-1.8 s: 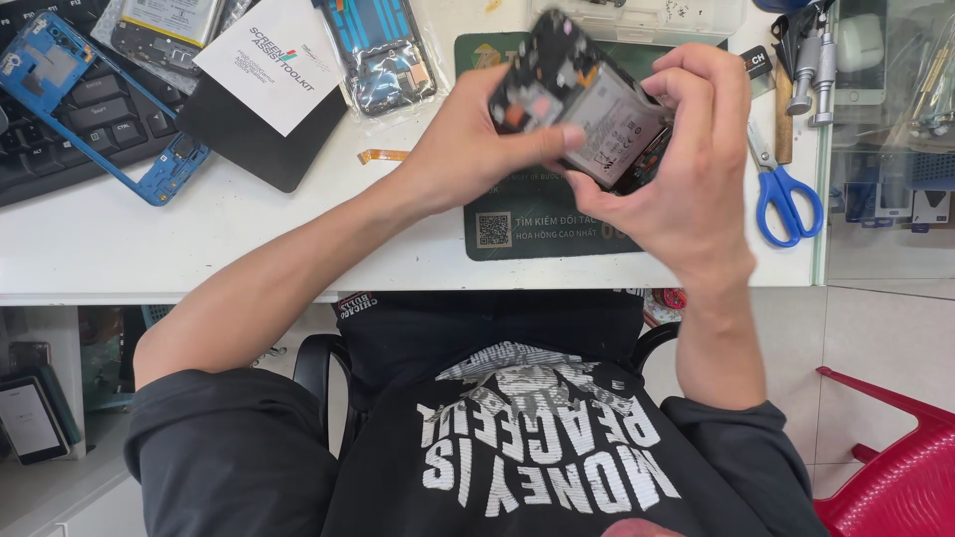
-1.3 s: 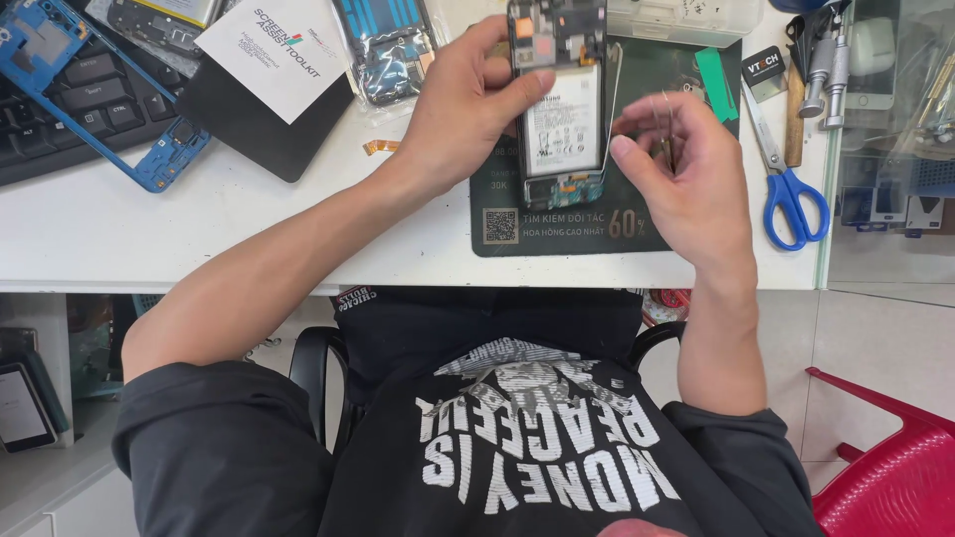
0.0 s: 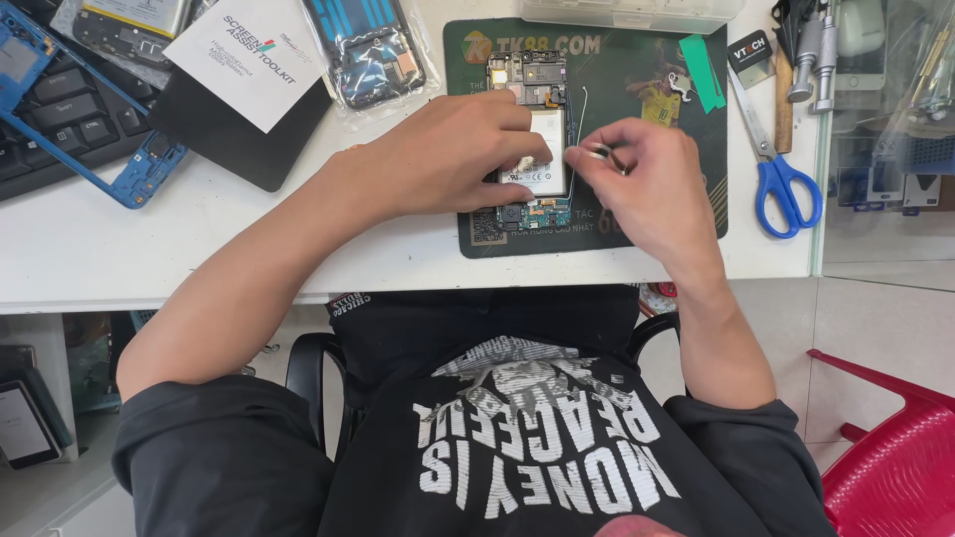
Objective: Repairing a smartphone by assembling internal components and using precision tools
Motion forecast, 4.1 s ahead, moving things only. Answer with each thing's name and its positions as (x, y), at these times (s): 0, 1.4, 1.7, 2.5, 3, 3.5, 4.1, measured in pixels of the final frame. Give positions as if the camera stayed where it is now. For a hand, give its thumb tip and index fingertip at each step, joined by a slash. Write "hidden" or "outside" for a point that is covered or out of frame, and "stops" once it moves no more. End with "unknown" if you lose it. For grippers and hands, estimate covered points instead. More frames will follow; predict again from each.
curved metal tweezers: (609, 157) (544, 237) (543, 236) (537, 243) (537, 238) (546, 226) (528, 240)
left hand: (524, 197)/(537, 164) (497, 189)/(526, 163) (496, 190)/(527, 164) (495, 191)/(525, 165) (496, 192)/(527, 164) (498, 193)/(524, 166) (500, 203)/(523, 167)
right hand: (568, 151)/(580, 163) (530, 231)/(525, 224) (526, 230)/(521, 220) (533, 224)/(520, 227) (526, 233)/(519, 223) (520, 224)/(519, 216) (521, 225)/(516, 221)

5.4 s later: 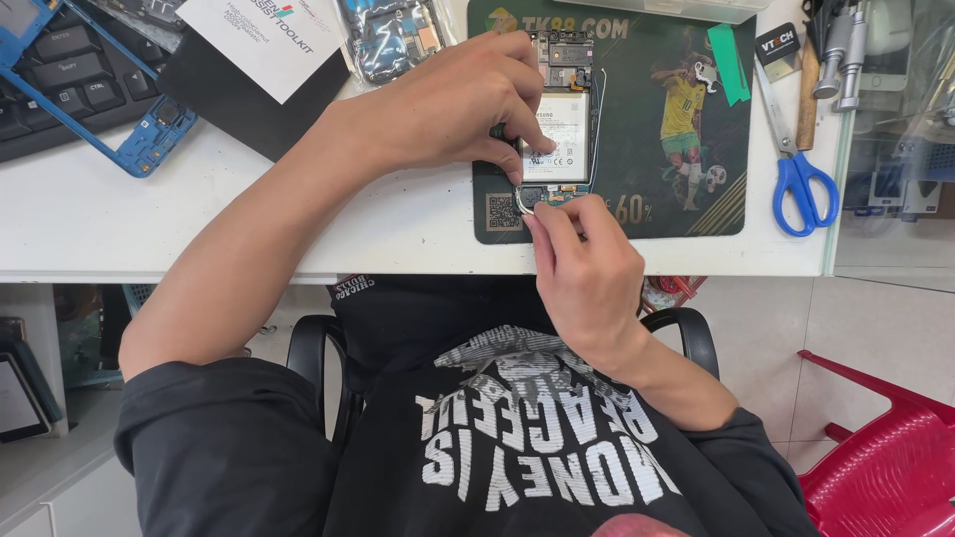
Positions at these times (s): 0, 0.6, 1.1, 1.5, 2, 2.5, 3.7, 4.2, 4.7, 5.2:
curved metal tweezers: (543, 227) (549, 227) (544, 224) (522, 236) (538, 252) (547, 260) (677, 217) (633, 216) (606, 197) (638, 173)
thin white antenna cable: (598, 128) (598, 128) (598, 128) (598, 128) (600, 129) (602, 131) (657, 129) (661, 119) stops
left hand: (524, 184)/(548, 151) (524, 184)/(548, 151) (523, 182)/(550, 151) (524, 182)/(551, 149) (524, 181)/(549, 150) (522, 184)/(549, 150) (537, 195)/(556, 140) (532, 233)/(569, 161) (532, 232)/(573, 160) (532, 233)/(573, 150)
right hand: (538, 209)/(540, 213) (533, 219)/(538, 208) (523, 203)/(528, 200) (529, 193)/(525, 204) (538, 209)/(534, 211) (542, 216)/(549, 209) (658, 183)/(652, 179) (590, 198)/(594, 197) (598, 204)/(596, 206) (598, 191)/(609, 188)

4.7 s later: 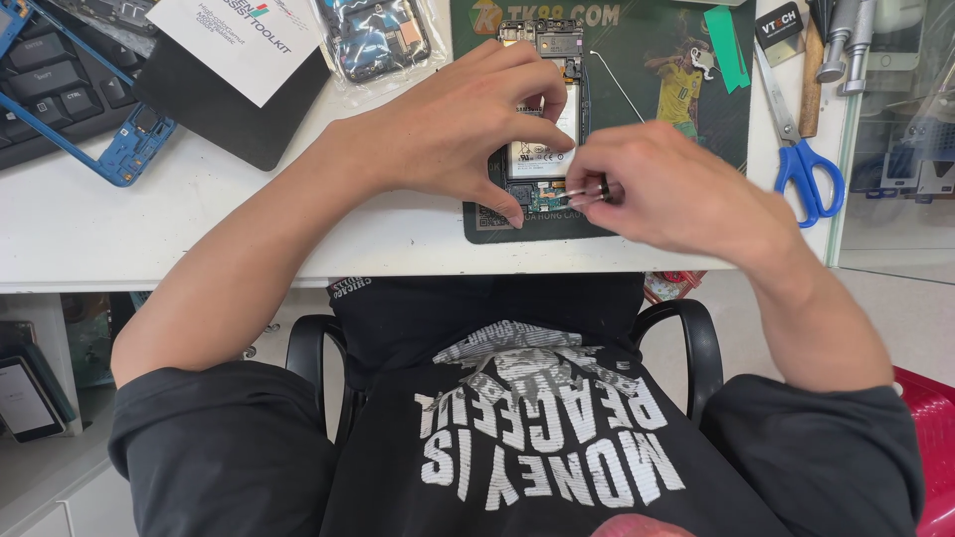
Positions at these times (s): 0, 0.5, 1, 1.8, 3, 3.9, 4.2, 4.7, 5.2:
curved metal tweezers: (597, 192) (629, 168) (629, 192) (602, 217) (613, 211) (660, 240) (688, 229) (777, 271) hidden
small green circuit board with blue cable: (554, 198) (554, 198) (554, 198) (554, 198) (549, 200) (599, 208) (677, 164) (768, 219) (690, 94)
left hand: (521, 231)/(561, 155) (521, 232)/(560, 145) (521, 232)/(560, 145) (520, 233)/(557, 146) (518, 233)/(556, 151) (517, 232)/(554, 153) (514, 234)/(557, 147) (608, 215)/(577, 171) (625, 189)/(622, 195)
right hand: (589, 200)/(587, 202) (588, 186)/(599, 183) (621, 162)/(601, 177) (602, 188)/(591, 201) (575, 197)/(575, 195) (618, 215)/(625, 198) (675, 188)/(672, 172) (774, 241)/(794, 210) (707, 103)/(715, 61)

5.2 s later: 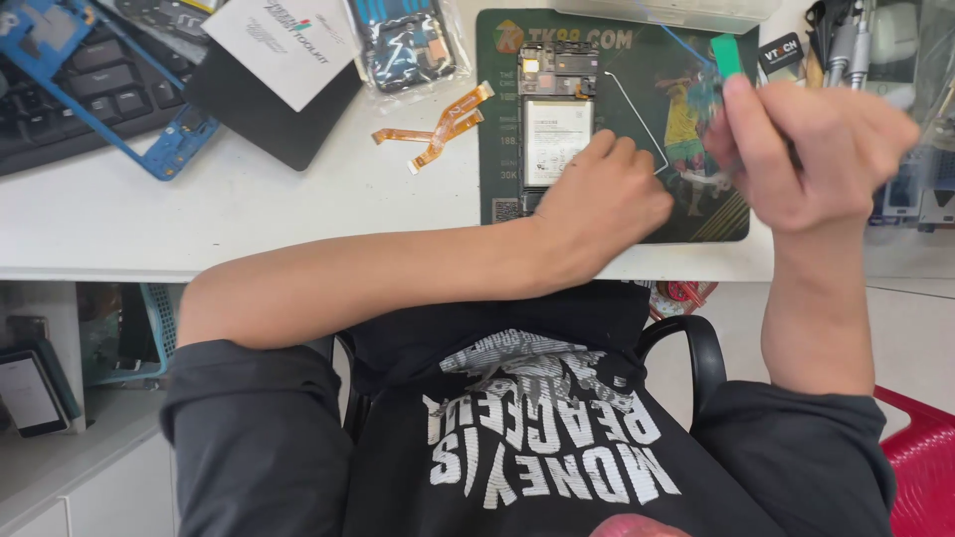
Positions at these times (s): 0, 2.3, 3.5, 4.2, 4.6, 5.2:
curved metal tweezers: hidden outside (749, 157) (773, 168) stops
silver precision screwdriver: (842, 48) (842, 48) (842, 48) (842, 48) (881, 61) (700, 101)
left hand: (639, 202)/(635, 207) (420, 21)/(409, 12) (542, 227)/(567, 158) (546, 221)/(573, 155) stops
right hand: (722, 119)/(729, 81) (524, 4)/(562, 21) (725, 145)/(729, 140) (924, 50)/(928, 73) (923, 48)/(922, 73) (635, 119)/(679, 88)

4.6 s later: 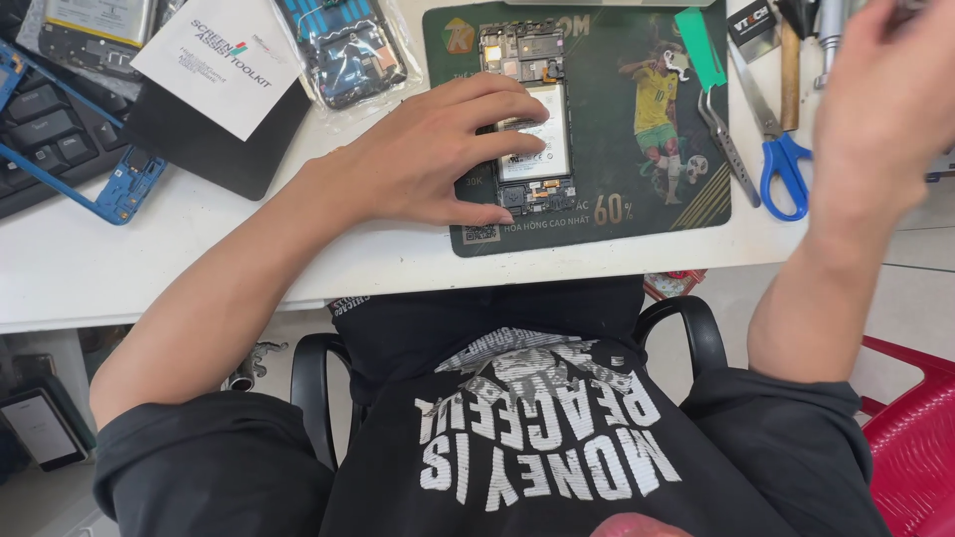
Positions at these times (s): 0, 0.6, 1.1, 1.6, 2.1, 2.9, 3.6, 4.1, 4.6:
silver precision screwdriver: (833, 27) (607, 113) (584, 142) (537, 175) (541, 183) (578, 172) (591, 120) (568, 145) (549, 165)
left hand: (510, 221)/(528, 151) (513, 222)/(529, 151) (514, 225)/(527, 152) (513, 222)/(528, 149) (515, 222)/(527, 144) (532, 201)/(536, 153) (520, 147)/(508, 147) (504, 123)/(487, 126) (505, 121)/(487, 125)
right hand: outside/(895, 25) (582, 112)/(625, 75) (567, 149)/(594, 88) (529, 164)/(568, 171) (556, 201)/(518, 152) (563, 176)/(553, 133) (570, 134)/(605, 37) (548, 161)/(549, 87) (532, 175)/(542, 139)

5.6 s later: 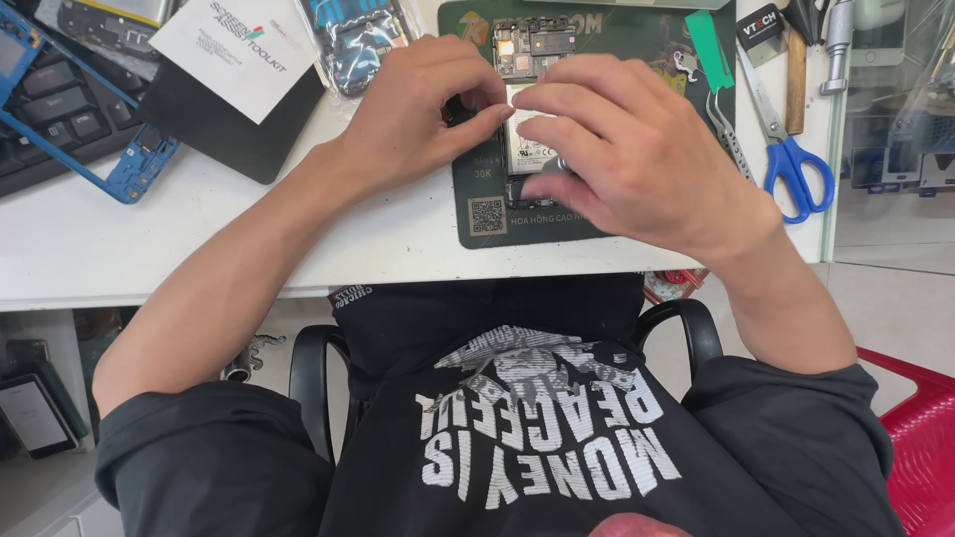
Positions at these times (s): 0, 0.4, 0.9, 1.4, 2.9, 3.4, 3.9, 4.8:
silver precision screwdriver: (561, 164) (555, 168) (565, 175) (568, 172) (693, 153) (683, 161) (686, 168) (618, 157)
left hand: (509, 105)/(496, 108) (509, 95)/(464, 115) (510, 107)/(478, 120) (525, 154)/(509, 154) unknown
right hand: (511, 184)/(533, 128) (518, 175)/(549, 152) (569, 181)/(531, 135) (586, 181)/(532, 128) (663, 152)/(712, 103) (653, 156)/(699, 110) (654, 166)/(707, 117) (596, 166)/(641, 103)

